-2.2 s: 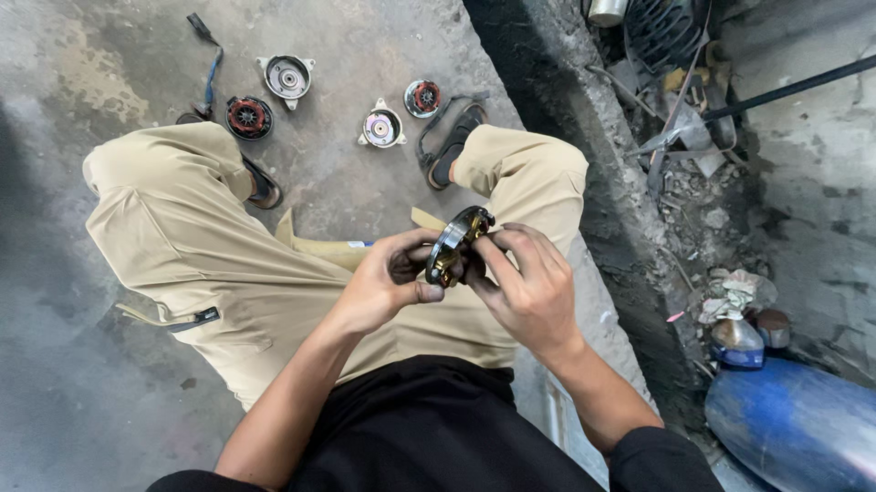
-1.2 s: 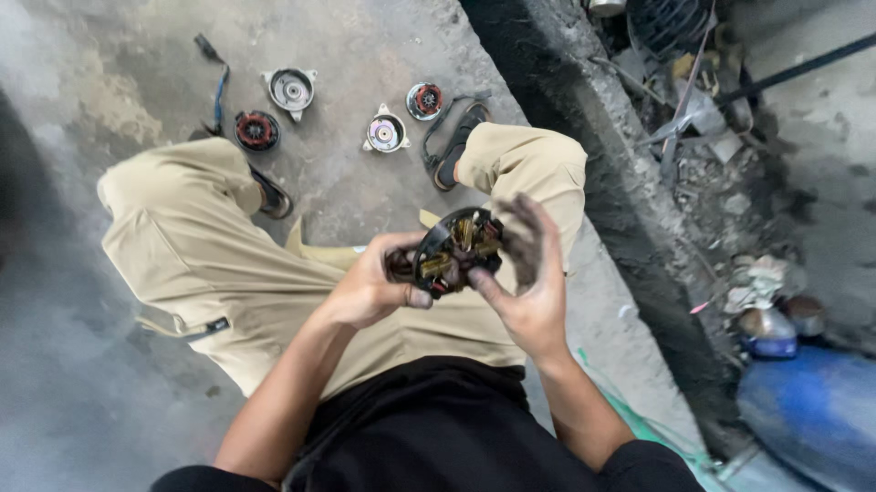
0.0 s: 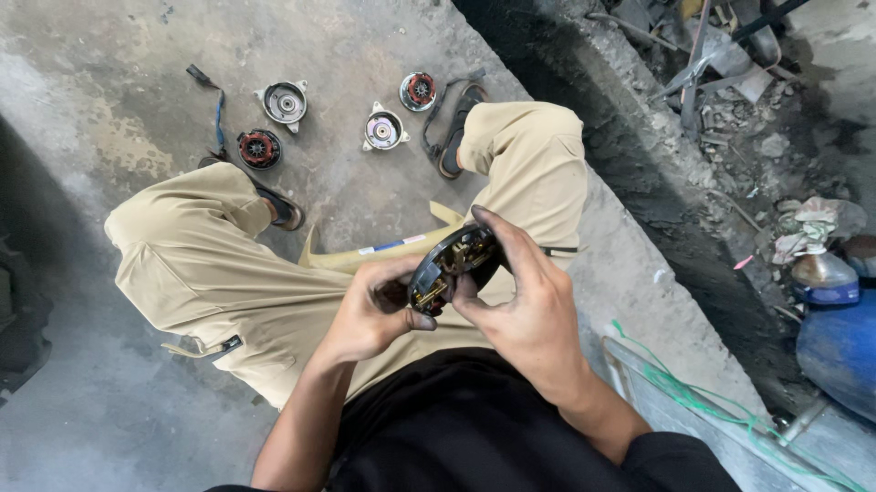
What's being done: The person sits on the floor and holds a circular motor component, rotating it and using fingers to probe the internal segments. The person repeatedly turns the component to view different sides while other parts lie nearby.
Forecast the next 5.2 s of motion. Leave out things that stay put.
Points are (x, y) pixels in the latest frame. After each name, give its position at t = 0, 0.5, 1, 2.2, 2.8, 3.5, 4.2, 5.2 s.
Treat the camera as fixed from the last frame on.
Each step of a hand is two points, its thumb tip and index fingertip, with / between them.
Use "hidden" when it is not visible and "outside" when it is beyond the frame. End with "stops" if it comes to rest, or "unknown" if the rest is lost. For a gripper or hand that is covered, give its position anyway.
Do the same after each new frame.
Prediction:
left hand: (433, 324)/(439, 268) (432, 321)/(440, 267) (434, 327)/(438, 268) (438, 342)/(447, 288) (434, 348)/(439, 287) (398, 315)/(432, 255) (417, 326)/(432, 269) (431, 346)/(443, 275)
right hand: (458, 287)/(479, 208) (454, 284)/(473, 207) (458, 278)/(467, 205) (475, 289)/(472, 218) (474, 289)/(468, 222) (484, 257)/(474, 218) (477, 276)/(463, 219) (472, 275)/(453, 222)

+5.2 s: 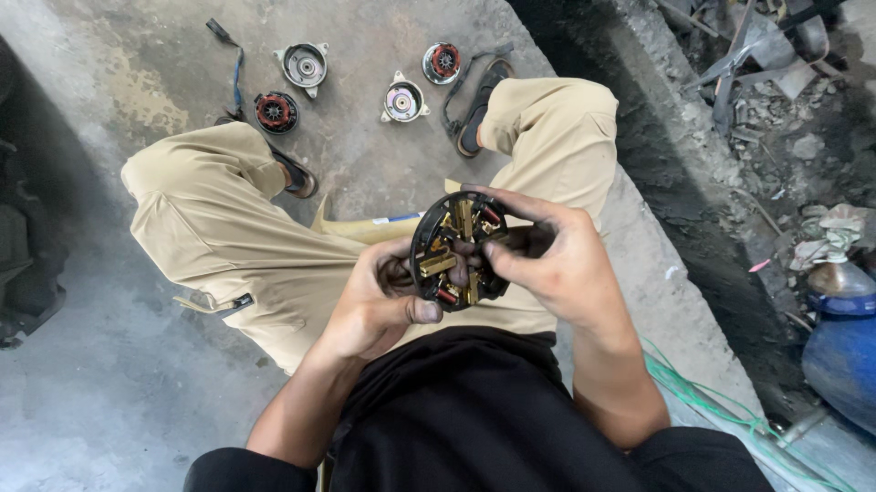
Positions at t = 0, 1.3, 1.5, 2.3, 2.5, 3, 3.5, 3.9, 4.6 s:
round black motor brush holder plate: (461, 251) (469, 271) (471, 273) (473, 276) (474, 275) (478, 266) (472, 273) (477, 285) (471, 281)
left hand: (440, 318)/(458, 248) (442, 339)/(458, 264) (447, 340)/(457, 258) (441, 337)/(458, 262) (437, 337)/(456, 258) (443, 329)/(458, 260) (447, 332)/(460, 265) (461, 344)/(471, 282) (459, 345)/(466, 284)
right hand: (487, 249)/(472, 193) (472, 297)/(476, 198) (473, 297)/(468, 195) (491, 288)/(483, 233) (488, 287)/(479, 231) (482, 285)/(468, 213) (473, 286)/(479, 209) (479, 303)/(479, 211) (488, 297)/(486, 209)

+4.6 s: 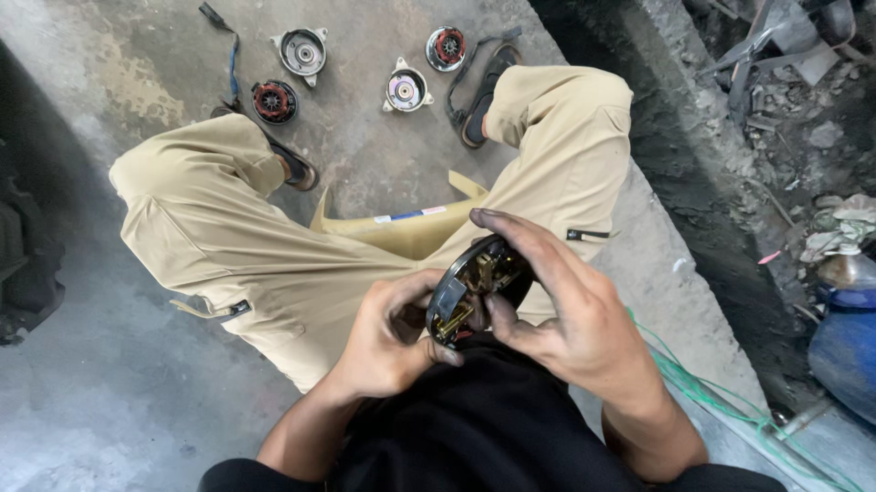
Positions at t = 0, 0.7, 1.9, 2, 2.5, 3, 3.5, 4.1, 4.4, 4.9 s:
round black motor brush holder plate: (478, 290) (467, 292) (472, 318) (472, 317) (467, 312) (462, 312) (458, 306) (463, 296) (467, 298) (461, 302)
left hand: (464, 355)/(472, 291) (459, 365)/(460, 302) (456, 371)/(467, 323) (459, 378)/(468, 322) (453, 363)/(458, 316) (445, 368)/(452, 314) (438, 364)/(444, 308) (445, 368)/(452, 284) (453, 370)/(455, 283) (449, 377)/(451, 292)
right hand: (496, 307)/(494, 217) (484, 308)/(487, 218) (494, 334)/(488, 255) (494, 332)/(487, 251) (490, 324)/(480, 244) (485, 331)/(479, 245) (471, 321)/(480, 225) (475, 306)/(481, 230) (480, 299)/(488, 232) (477, 319)/(478, 228)

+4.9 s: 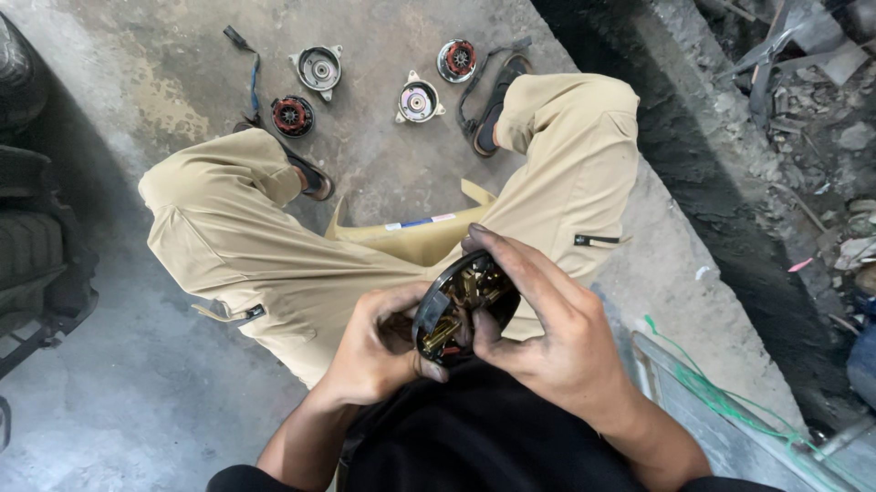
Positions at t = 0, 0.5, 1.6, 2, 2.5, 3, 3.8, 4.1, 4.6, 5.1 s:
round black motor brush holder plate: (465, 306) (461, 303) (462, 297) (471, 299) (472, 296) (464, 291) (453, 308) (459, 310) (453, 286) (451, 272)
left hand: (454, 381)/(458, 297) (451, 377)/(455, 294) (460, 369)/(457, 289) (461, 375)/(466, 276) (462, 369)/(465, 271) (453, 366)/(458, 279) (443, 386)/(451, 315) (444, 390)/(452, 312) (421, 351)/(446, 286) (412, 331)/(441, 275)
right hand: (480, 322)/(479, 234) (474, 317)/(481, 228) (479, 302)/(474, 240) (484, 304)/(480, 237) (481, 301)/(477, 238) (485, 302)/(480, 229) (481, 325)/(476, 246) (489, 317)/(480, 246) (488, 293)/(469, 224) (472, 286)/(458, 214)

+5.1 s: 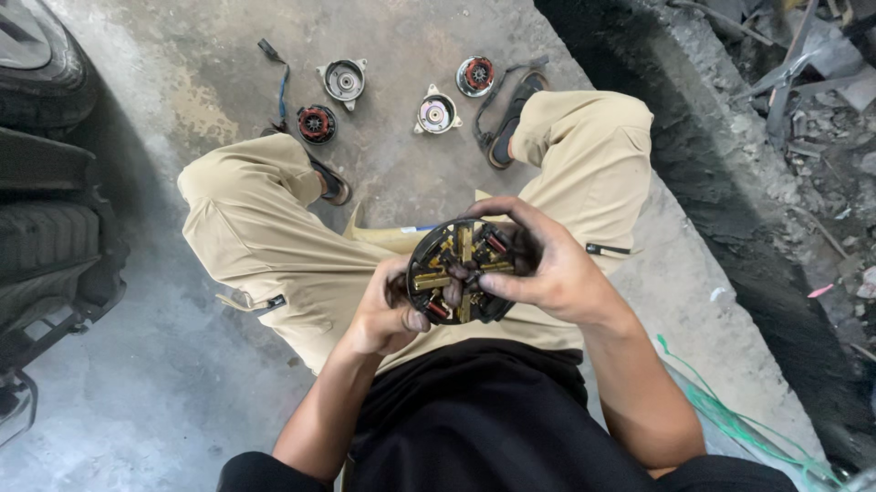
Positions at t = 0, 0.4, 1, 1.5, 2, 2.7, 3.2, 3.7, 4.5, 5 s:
round black motor brush holder plate: (463, 271) (460, 266) (482, 295) (486, 289) (485, 283) (486, 285) (486, 280) (488, 275) (483, 270) (477, 264)
left hand: (424, 324)/(453, 274) (417, 313)/(450, 263) (423, 334)/(470, 288) (432, 329)/(478, 286) (437, 328)/(474, 280) (434, 326)/(473, 278) (444, 328)/(475, 272) (443, 320)/(475, 264) (449, 320)/(469, 265) (440, 307)/(461, 252)
right hand: (483, 284)/(472, 216) (512, 267)/(478, 209) (518, 309)/(475, 245) (506, 307)/(479, 236) (500, 304)/(482, 231) (499, 307)/(478, 237) (500, 296)/(487, 238) (491, 282)/(496, 234) (488, 285)/(485, 230) (480, 275)/(481, 222)

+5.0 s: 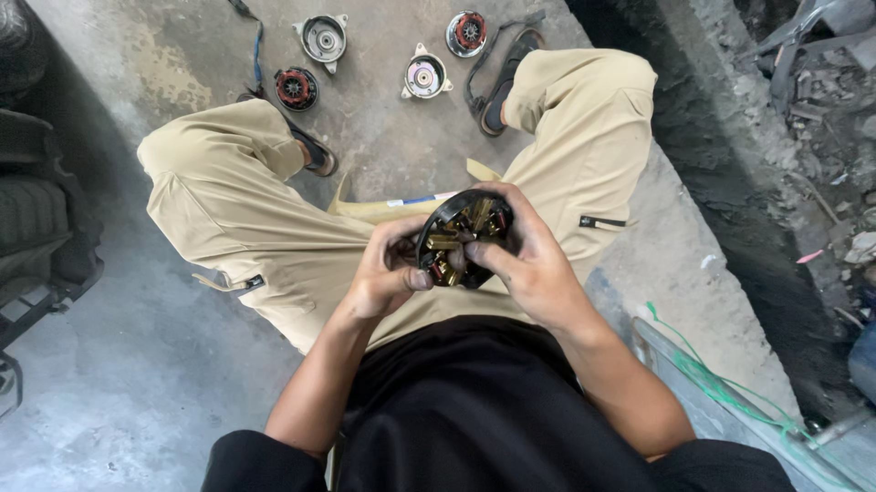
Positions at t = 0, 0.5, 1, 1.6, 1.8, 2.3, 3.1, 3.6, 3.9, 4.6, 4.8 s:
round black motor brush holder plate: (465, 239) (463, 249) (458, 244) (459, 237) (460, 238) (463, 240) (442, 230) (448, 239) (454, 237) (445, 222) (437, 222)
left hand: (428, 285)/(449, 227) (425, 302)/(449, 248) (412, 294)/(438, 241) (424, 287)/(445, 231) (423, 288)/(448, 233) (427, 289)/(454, 233) (413, 284)/(433, 223) (412, 287)/(444, 228) (423, 289)/(444, 227) (453, 275)/(446, 222) (433, 272)/(428, 222)
right hand: (469, 251)/(470, 195) (471, 262)/(461, 206) (466, 257)/(460, 201) (465, 249)/(461, 195) (469, 247)/(461, 194) (509, 241)/(495, 171) (473, 257)/(467, 226) (476, 275)/(471, 261) (453, 286)/(479, 207) (445, 282)/(466, 237) (438, 287)/(458, 238)

